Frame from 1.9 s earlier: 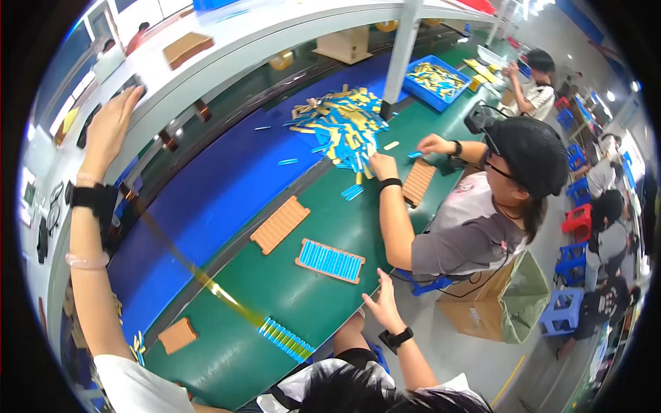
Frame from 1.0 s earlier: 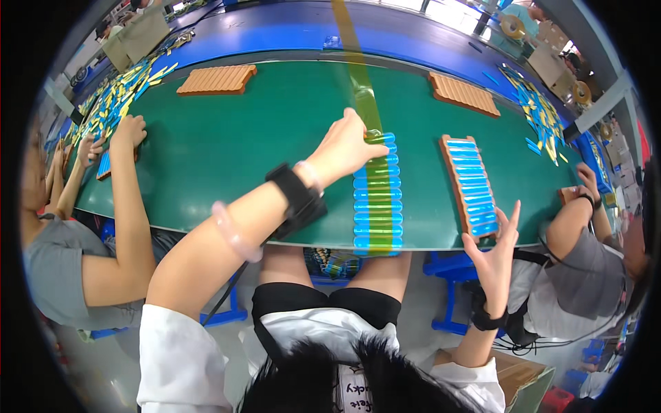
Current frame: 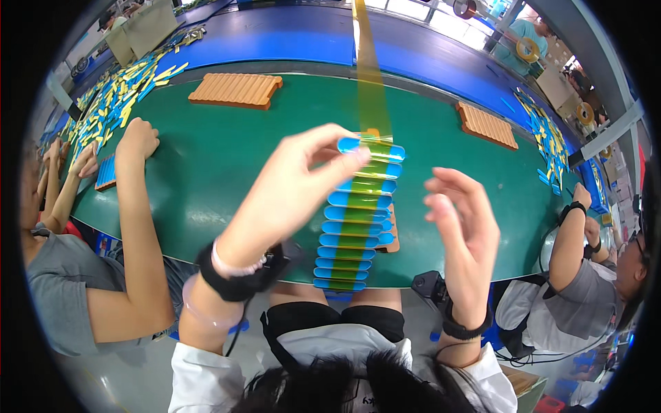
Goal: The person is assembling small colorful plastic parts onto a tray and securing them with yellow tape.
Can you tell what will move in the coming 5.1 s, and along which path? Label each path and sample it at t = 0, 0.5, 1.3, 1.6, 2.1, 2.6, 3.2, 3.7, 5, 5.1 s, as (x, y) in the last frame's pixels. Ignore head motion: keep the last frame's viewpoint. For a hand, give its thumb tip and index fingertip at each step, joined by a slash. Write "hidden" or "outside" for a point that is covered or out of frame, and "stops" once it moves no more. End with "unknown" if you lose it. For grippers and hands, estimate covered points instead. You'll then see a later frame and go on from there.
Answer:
yellow tape strip with blue plastic pieces: (358, 212) (321, 226) (330, 223) (305, 197) (324, 220) (335, 230) (385, 297) (386, 332) (378, 341) (378, 341)
orange grooved tray: (380, 201) (380, 201) (380, 201) (380, 201) (380, 201) (380, 201) (380, 201) (369, 192) (389, 231) (391, 228)
left hand: (354, 157)/(357, 140) (350, 287)/(356, 276) (269, 158)/(281, 141) (164, 141)/(158, 145) (310, 322)/(320, 314) (347, 166)/(340, 174) (380, 297)/(372, 294) (355, 262)/(339, 227) (363, 316)/(354, 267) (362, 312)/(365, 274)
right hand: (433, 211)/(439, 185) (415, 305)/(409, 313) (412, 290)/(406, 291) (399, 293)/(396, 291) (428, 331)/(420, 309) (413, 230)/(419, 189) (396, 295)/(389, 287) (400, 333)/(400, 326) (400, 309)/(426, 304) (400, 309)/(426, 304)

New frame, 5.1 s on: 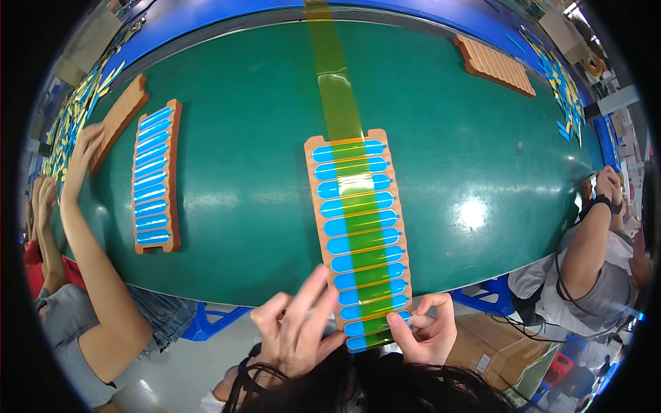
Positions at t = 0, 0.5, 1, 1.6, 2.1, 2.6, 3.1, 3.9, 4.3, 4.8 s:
yellow tape strip with blue plastic pieces: (372, 336) (377, 316) (382, 290) (364, 239) (365, 232) (378, 238) (375, 238) (259, 229) (257, 244) (257, 244)
orange grooved tray: (359, 229) (359, 229) (359, 229) (359, 229) (359, 229) (359, 229) (359, 229) (353, 217) (361, 85) (494, 61)
orange grooved tray: (156, 178) (156, 178) (156, 178) (156, 178) (156, 178) (156, 178) (156, 178) (156, 178) (156, 178) (182, 174)
left hand: (341, 323)/(332, 289) (344, 338)/(346, 337) (343, 335)/(355, 323) (331, 3)/(343, 21) outside/(341, 10) (348, 7)/(359, 27) (339, 26)/(343, 41) outside/(254, 21) (169, 277)/(112, 227) (197, 255)/(120, 231)
right hand: (386, 316)/(419, 306) (421, 300)/(437, 290) (377, 302)/(409, 271) (350, 327)/(392, 279) (340, 289)/(384, 238) (331, 141)/(366, 118) (330, 103)/(351, 78) (312, 217)/(349, 112) (336, 125)/(298, 60) (437, 68)/(432, 43)

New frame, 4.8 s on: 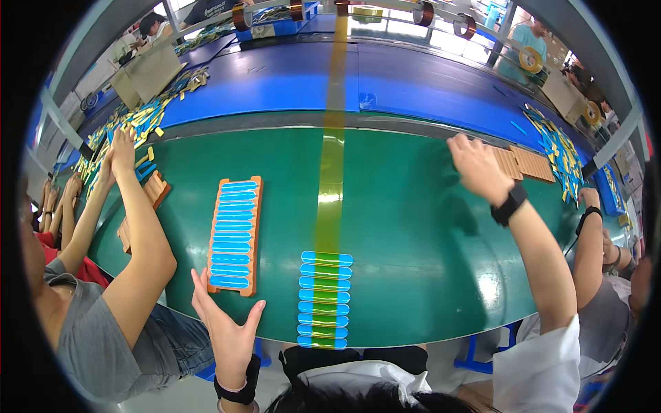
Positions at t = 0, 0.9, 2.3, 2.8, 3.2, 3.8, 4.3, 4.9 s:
yellow tape strip with blue plastic pieces: (324, 299) (431, 300) (396, 372) (397, 371) (400, 368) (401, 347) (399, 305) (394, 295)
orange grooved tray: (234, 235) (352, 256) (392, 289) stops
left hand: (259, 305)/(191, 271) (383, 314)/(308, 279) (379, 361)/(359, 332) (373, 357)/(374, 347) (372, 368)/(372, 373) (368, 363)/(367, 355) (377, 139)/(366, 152) (389, 140)/(396, 150)
right hand: (452, 171)/(449, 149) (473, 240)/(460, 244) (412, 360)/(434, 350) (412, 354)/(439, 347) (411, 355)/(439, 347) (416, 337)/(429, 317) (401, 342)/(418, 321) (392, 274)/(401, 254)

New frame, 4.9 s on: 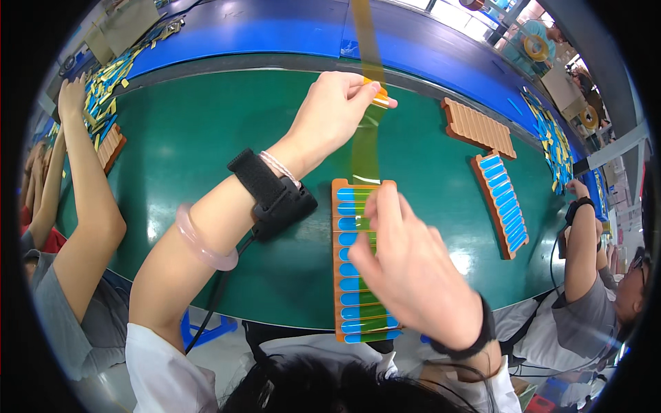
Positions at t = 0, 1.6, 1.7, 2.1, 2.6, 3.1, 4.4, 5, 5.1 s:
yellow tape strip with blue plastic pieces: (365, 268) (402, 264) (412, 266) (424, 257) (407, 260) (362, 261) (320, 268) (362, 353) (370, 350)
orange grooved tray: (365, 260) (365, 260) (365, 260) (334, 240) (200, 108) stops
left hand: (376, 83)/(382, 97) (338, 70)/(362, 51) (322, 79)/(342, 49) (349, 241)/(380, 229) (214, 113)/(241, 63) (378, 212)/(390, 183) (320, 208)/(319, 214) (355, 368)/(352, 360) (351, 354)/(348, 338)
right hand: (365, 242)/(377, 219) (427, 201)/(410, 204) (435, 200)/(420, 204) (466, 207)/(435, 177) (428, 211)/(415, 174) (537, 249)/(542, 213) (371, 224)/(369, 205) (371, 364)/(377, 357) (374, 357)/(383, 349)

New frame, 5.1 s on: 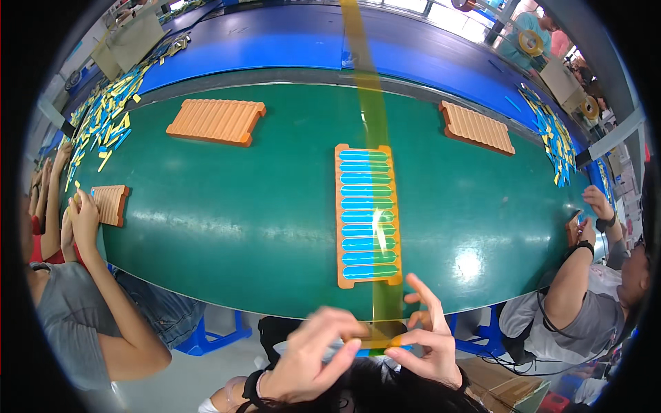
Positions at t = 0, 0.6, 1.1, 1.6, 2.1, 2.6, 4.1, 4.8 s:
yellow tape strip with blue plastic pieces: (380, 343) (398, 349) (385, 345) (387, 341) (389, 331) (387, 316) (384, 258) (306, 266)
orange grooved tray: (368, 215) (371, 257) stops
left hand: (362, 346)/(358, 331) (346, 335)/(335, 306) (360, 337)/(344, 294) (360, 339)/(366, 340) (355, 346)/(353, 345) (357, 320)/(365, 313) (361, 99)/(369, 99) (294, 134)/(345, 188)
right hand: (384, 350)/(392, 342) (405, 350)/(410, 342) (401, 334)/(415, 319) (398, 329)/(422, 320) (448, 304)/(459, 297) (383, 322)/(420, 289) (390, 168)/(420, 141) (338, 250)/(357, 174)

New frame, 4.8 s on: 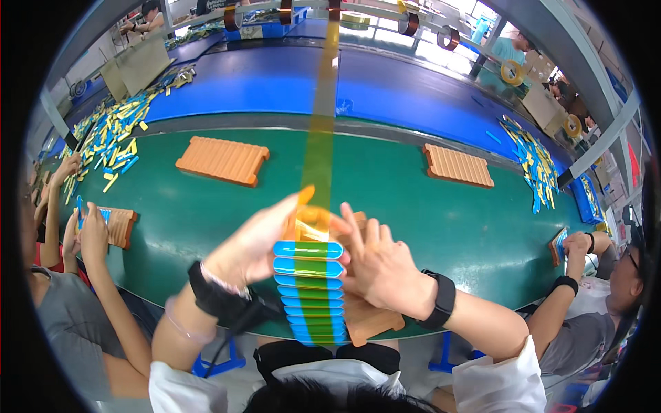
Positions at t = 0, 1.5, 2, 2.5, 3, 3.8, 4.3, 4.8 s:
yellow tape strip with blue plastic pieces: (310, 291) (347, 296) (350, 292) (350, 292) (350, 292) (350, 292) (352, 292) (297, 286)
orange grooved tray: (367, 284) (466, 169) stops
orange grooved tray: (559, 246) (559, 246) (559, 246) (559, 246) (559, 246) (485, 254) (469, 267) (350, 259)
left hand: (302, 180)/(343, 226) (356, 281)/(368, 263) (317, 345)/(337, 356) (324, 285)/(314, 277) (307, 284)/(304, 276) (316, 375)/(320, 360) (361, 263)/(353, 250) (285, 238)/(301, 241)
right hand: (336, 279)/(352, 212) (432, 275)/(423, 244) (445, 320)/(449, 303) (430, 318)/(433, 305) (437, 319)/(438, 306) (506, 301)/(531, 263) (483, 313)/(512, 270) (367, 321)/(406, 275)

